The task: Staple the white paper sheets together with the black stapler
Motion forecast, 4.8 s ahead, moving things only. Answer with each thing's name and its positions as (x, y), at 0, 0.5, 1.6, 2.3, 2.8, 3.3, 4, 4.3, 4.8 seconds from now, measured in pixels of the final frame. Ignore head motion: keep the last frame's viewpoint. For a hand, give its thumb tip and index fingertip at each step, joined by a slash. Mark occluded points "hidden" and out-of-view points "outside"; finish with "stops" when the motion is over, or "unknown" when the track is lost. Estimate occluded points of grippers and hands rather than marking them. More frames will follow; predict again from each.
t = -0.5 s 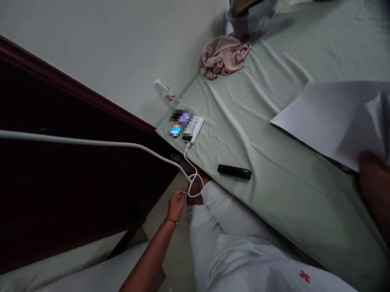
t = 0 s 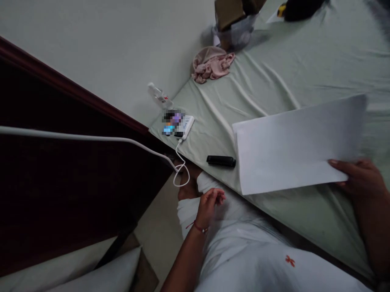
stack of white paper sheets: (299, 148) (274, 162) (283, 165) (282, 166) (283, 165) (282, 167) (282, 168) (294, 170) (299, 156)
left hand: (216, 189)/(223, 193) (234, 189)/(235, 187) (235, 190)/(234, 193) (237, 188)/(233, 194) (240, 191)/(234, 197) (237, 187)/(232, 193) (233, 186)/(236, 191) (237, 180)/(239, 184) (244, 175)/(240, 171)
right hand: (322, 164)/(334, 170) (311, 168)/(322, 180) (310, 158)/(316, 162) (309, 157)/(315, 161) (309, 158)/(316, 161) (308, 159)/(317, 164) (313, 161)/(318, 166) (332, 162)/(341, 169) (351, 152)/(356, 152)

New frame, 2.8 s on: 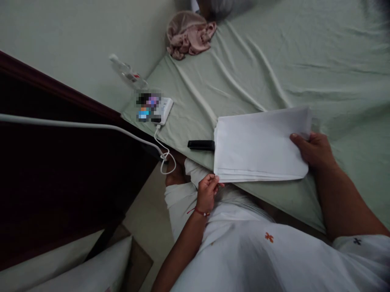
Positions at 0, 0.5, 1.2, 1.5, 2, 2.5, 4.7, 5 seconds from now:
stack of white paper sheets: (263, 146) (261, 148) (260, 150) (271, 150) (275, 135) (272, 133) (267, 145) (264, 136)
left hand: (221, 174)/(217, 181) (219, 170)/(214, 177) (215, 170)/(218, 175) (217, 163)/(221, 167) (222, 157)/(220, 154) (230, 158)/(223, 149) (226, 156)/(220, 144) (221, 159)/(227, 163)
right hand: (286, 138)/(292, 142) (285, 139)/(293, 144) (289, 141)/(293, 146) (304, 140)/(312, 147) (320, 128)/(325, 130) (302, 142)/(311, 132) (291, 148)/(298, 143) (286, 145)/(292, 140)

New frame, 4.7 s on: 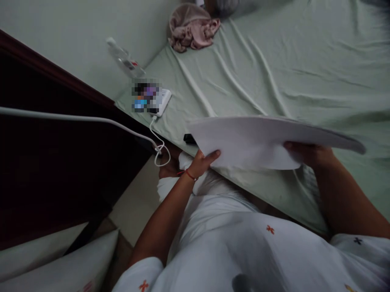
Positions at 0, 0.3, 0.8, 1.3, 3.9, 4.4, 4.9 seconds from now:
stack of white paper sheets: (261, 143) (259, 134) (252, 138) (263, 130) (254, 128) (255, 130) (239, 147)
black stapler: (190, 140) (190, 140) (190, 140) (190, 140) (198, 137) (188, 137) (188, 137)
left hand: (222, 150)/(217, 139) (217, 153)/(222, 158) (224, 155)/(222, 160) (218, 153)/(213, 152) (195, 152)/(209, 137) (189, 150)/(201, 148) (204, 164)/(207, 168)
right hand: (282, 147)/(289, 142) (279, 144)/(285, 139) (275, 161)/(279, 161) unknown

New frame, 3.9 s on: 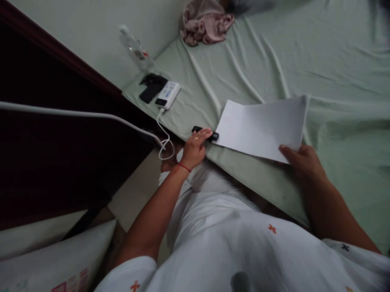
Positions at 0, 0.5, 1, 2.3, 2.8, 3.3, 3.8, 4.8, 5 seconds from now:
stack of white paper sheets: (262, 128) (263, 130) (245, 145) (254, 139) (250, 142) stops
black stapler: (205, 133) (196, 132) stops
left hand: (201, 147)/(215, 134) (196, 144)/(207, 143) (209, 160)/(211, 165) (204, 161)/(207, 172) (206, 161)/(206, 170) (213, 172)/(211, 162) (214, 168)/(203, 159) (209, 161)/(204, 168) (212, 164)/(204, 169)
right hand: (278, 148)/(281, 154) (285, 150)/(292, 157) (276, 149)/(277, 150) (284, 144)/(284, 145) (282, 144)/(286, 145) (289, 140)/(289, 142) stops

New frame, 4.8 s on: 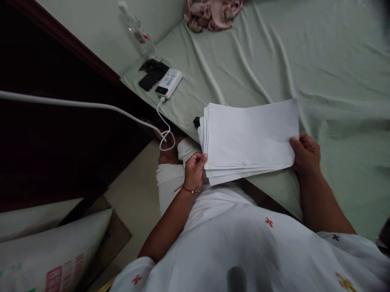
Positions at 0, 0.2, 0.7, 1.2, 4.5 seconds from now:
stack of white paper sheets: (251, 139) (252, 139) (250, 142) (247, 147) (257, 132)
left hand: (209, 154)/(203, 161) (212, 157)/(204, 162) (201, 147)/(203, 151) (203, 147)/(209, 149) (228, 144)/(225, 149)
right hand: (288, 138)/(291, 140) (289, 137)/(292, 139) (288, 139)/(292, 139) (286, 140)/(291, 141) (282, 143)/(291, 159)

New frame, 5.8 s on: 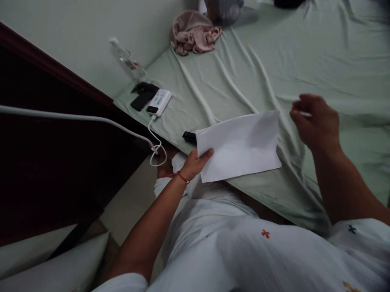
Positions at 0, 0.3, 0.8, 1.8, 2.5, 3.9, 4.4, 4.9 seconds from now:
stack of white paper sheets: (239, 147) (241, 152) (240, 149) (253, 144) (259, 138) (258, 137) (255, 141) (242, 154)
black stapler: (190, 138) (190, 138) (190, 138) (190, 138) (190, 138) (198, 141) (190, 141) (190, 141)
left hand: (214, 149)/(214, 152) (212, 147)/(213, 153) (208, 146)/(210, 150) (216, 148)/(213, 158) (203, 153)/(200, 151) (197, 154)/(206, 137) (191, 164)/(199, 160) (206, 174)/(207, 180)
right hand: (285, 116)/(288, 103) (242, 131)/(235, 120) (273, 132)/(276, 120) (272, 165)/(279, 172) (273, 163)/(281, 166) (270, 154)/(276, 162) (277, 156)/(285, 160) (270, 157)/(273, 159)

